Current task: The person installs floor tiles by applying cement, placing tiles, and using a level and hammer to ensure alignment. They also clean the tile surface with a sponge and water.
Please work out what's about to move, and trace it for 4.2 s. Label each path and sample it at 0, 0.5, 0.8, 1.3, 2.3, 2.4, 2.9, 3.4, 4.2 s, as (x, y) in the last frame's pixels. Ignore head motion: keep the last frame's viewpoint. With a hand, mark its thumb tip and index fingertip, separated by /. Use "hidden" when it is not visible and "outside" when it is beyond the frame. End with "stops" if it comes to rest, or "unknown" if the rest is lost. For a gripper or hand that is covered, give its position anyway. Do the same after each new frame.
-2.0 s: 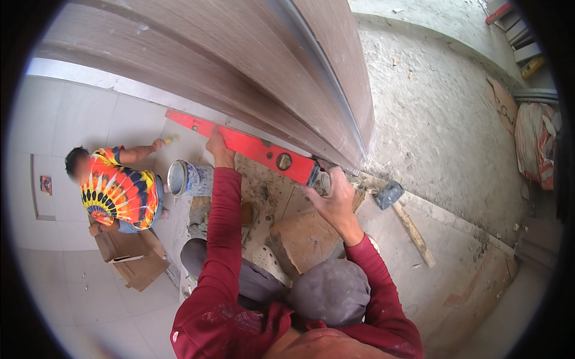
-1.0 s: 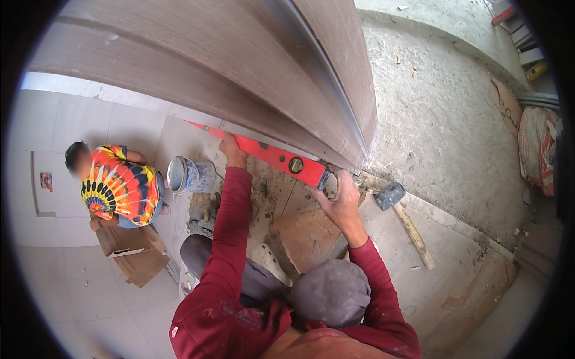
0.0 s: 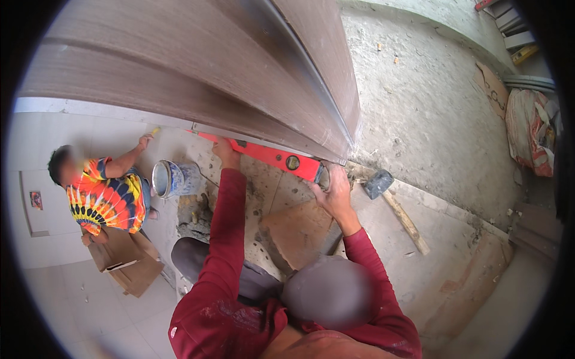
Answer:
red spirit level: (253, 151) (261, 155) (257, 153) (258, 152) (277, 162) (281, 162) (305, 168) (310, 172) (229, 153)
left hand: (219, 128)/(222, 126) (221, 125)/(226, 122) (221, 125)/(226, 122) (222, 124)/(226, 122) (229, 119)/(232, 118) (230, 120)/(233, 119) (235, 125)/(237, 124) (234, 129)/(236, 128) (219, 146)/(221, 148)
right hand: (311, 183)/(323, 161) (312, 182)/(324, 163) (313, 182)/(324, 163) (311, 181)/(324, 164) (315, 183)/(327, 164) (316, 182)/(328, 165) (316, 180)/(328, 165) (315, 181)/(328, 164) (298, 167)/(301, 160)

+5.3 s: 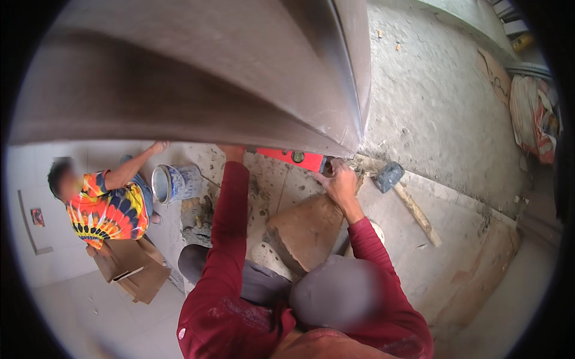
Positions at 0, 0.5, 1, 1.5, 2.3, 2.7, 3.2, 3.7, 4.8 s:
red spirit level: (275, 153) (307, 163) (288, 159) (269, 149) (296, 158) (310, 163) (288, 155) (256, 140) (248, 148)
right hand: (312, 174)/(331, 167) (310, 172)/(325, 166) (311, 170)/(326, 160) (311, 171)/(329, 167) (315, 172)/(333, 159) (318, 174)/(334, 158) (317, 173)/(331, 159) (318, 170)/(328, 165) (325, 182)/(336, 167)

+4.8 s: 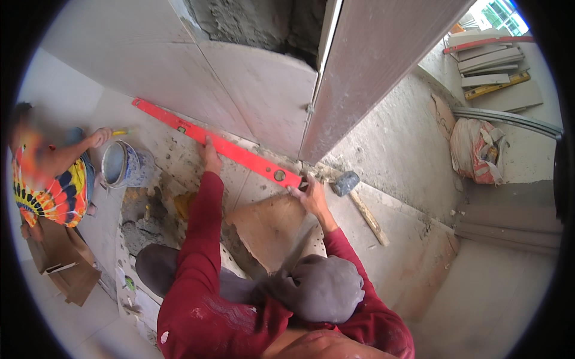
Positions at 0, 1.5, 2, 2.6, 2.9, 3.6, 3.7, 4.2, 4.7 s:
red spirit level: (220, 145) (178, 112) (184, 86) (178, 91) (174, 95) (183, 85) (184, 86) (183, 134) (215, 157)
left hand: (211, 136)/(209, 133) (136, 86)/(141, 83) (138, 70)/(139, 68) (136, 69)/(140, 68) (133, 70)/(138, 67) (139, 66)/(142, 64) (141, 67)/(144, 65) (170, 127)/(170, 122) (208, 156)/(209, 153)
right hand: (292, 187)/(303, 176) (309, 173)/(310, 166) (310, 165)/(344, 124) (258, 224)/(263, 214) (238, 189)/(234, 183) (308, 195)/(319, 192) (308, 180)/(314, 176) (302, 170)/(295, 166) (299, 192)/(303, 183)

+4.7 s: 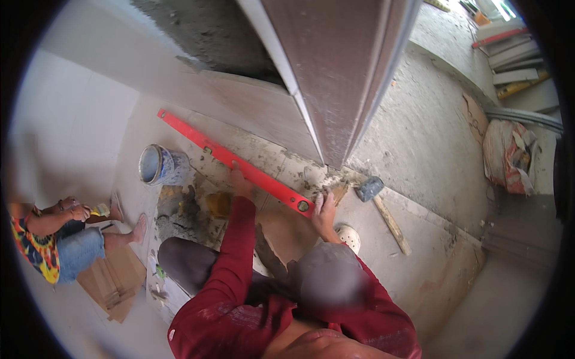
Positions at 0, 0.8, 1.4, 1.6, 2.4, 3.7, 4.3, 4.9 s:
red spirit level: (235, 162) (253, 174) stops
left hand: (233, 161)/(235, 157) (244, 116)/(211, 91) (280, 121)/(252, 88) (286, 125)/(254, 88) (304, 127)/(269, 85) (287, 125)/(254, 90) (294, 122)/(260, 91) (294, 116)/(262, 88)
right hand: (319, 195)/(324, 187) (308, 158)/(307, 166) (308, 158)/(304, 164) (308, 157)/(304, 167) (310, 158)/(306, 167) (307, 160)/(305, 163) stops

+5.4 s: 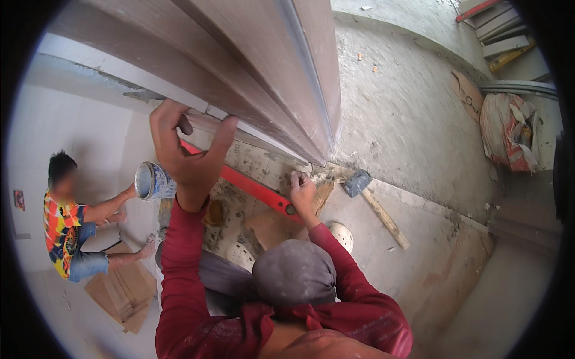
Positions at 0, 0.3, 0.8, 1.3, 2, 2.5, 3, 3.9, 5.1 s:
red spirit level: (232, 176) (232, 176) (232, 176) (232, 176) (245, 171) (230, 163) (180, 132) (174, 132) (173, 136)
left hand: (231, 120)/(193, 99) (218, 116)/(184, 100) (234, 122)/(196, 100) (239, 129)/(195, 103) (239, 165)/(237, 168) (222, 154)/(220, 153) (153, 112)/(156, 112) (143, 116)/(147, 111) (145, 121)/(151, 117)
right hand: (294, 172)/(293, 174) (293, 182)/(295, 174) (296, 186)/(299, 180) (313, 170)/(311, 160) (313, 206)/(318, 186) (305, 214)/(313, 194) (265, 178)/(275, 147) (254, 181)/(265, 154) (252, 184)/(268, 150)

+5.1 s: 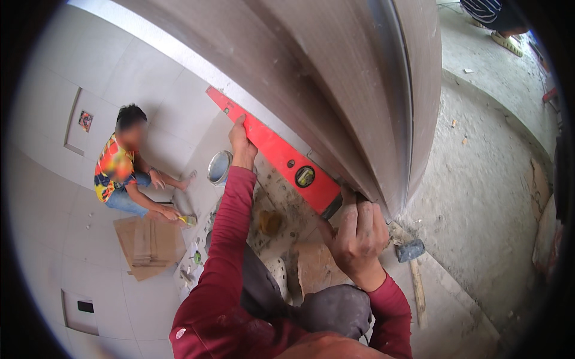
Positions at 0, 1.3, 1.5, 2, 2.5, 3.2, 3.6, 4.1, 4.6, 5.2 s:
red spirit level: (268, 144) (341, 208) (342, 208) (342, 207) (341, 208) (311, 183) (307, 179) (310, 182) (321, 173) (321, 172)
left hand: (242, 116)/(249, 114) (304, 152)/(307, 149) (305, 152)/(308, 150) (307, 149)/(310, 148) (300, 151)/(301, 150) (303, 168)/(302, 170) (308, 172)/(306, 175) (304, 171)/(307, 171) (305, 156)/(309, 158) (305, 157)/(308, 161)
right hand: (323, 216)/(350, 193) (361, 235)/(379, 225) (363, 233)/(379, 224) (363, 232)/(381, 222) (362, 231)/(381, 222) (351, 247)/(370, 236) (359, 237)/(371, 234) (349, 239)/(366, 232) (362, 223)/(380, 224) (362, 226)/(381, 224)

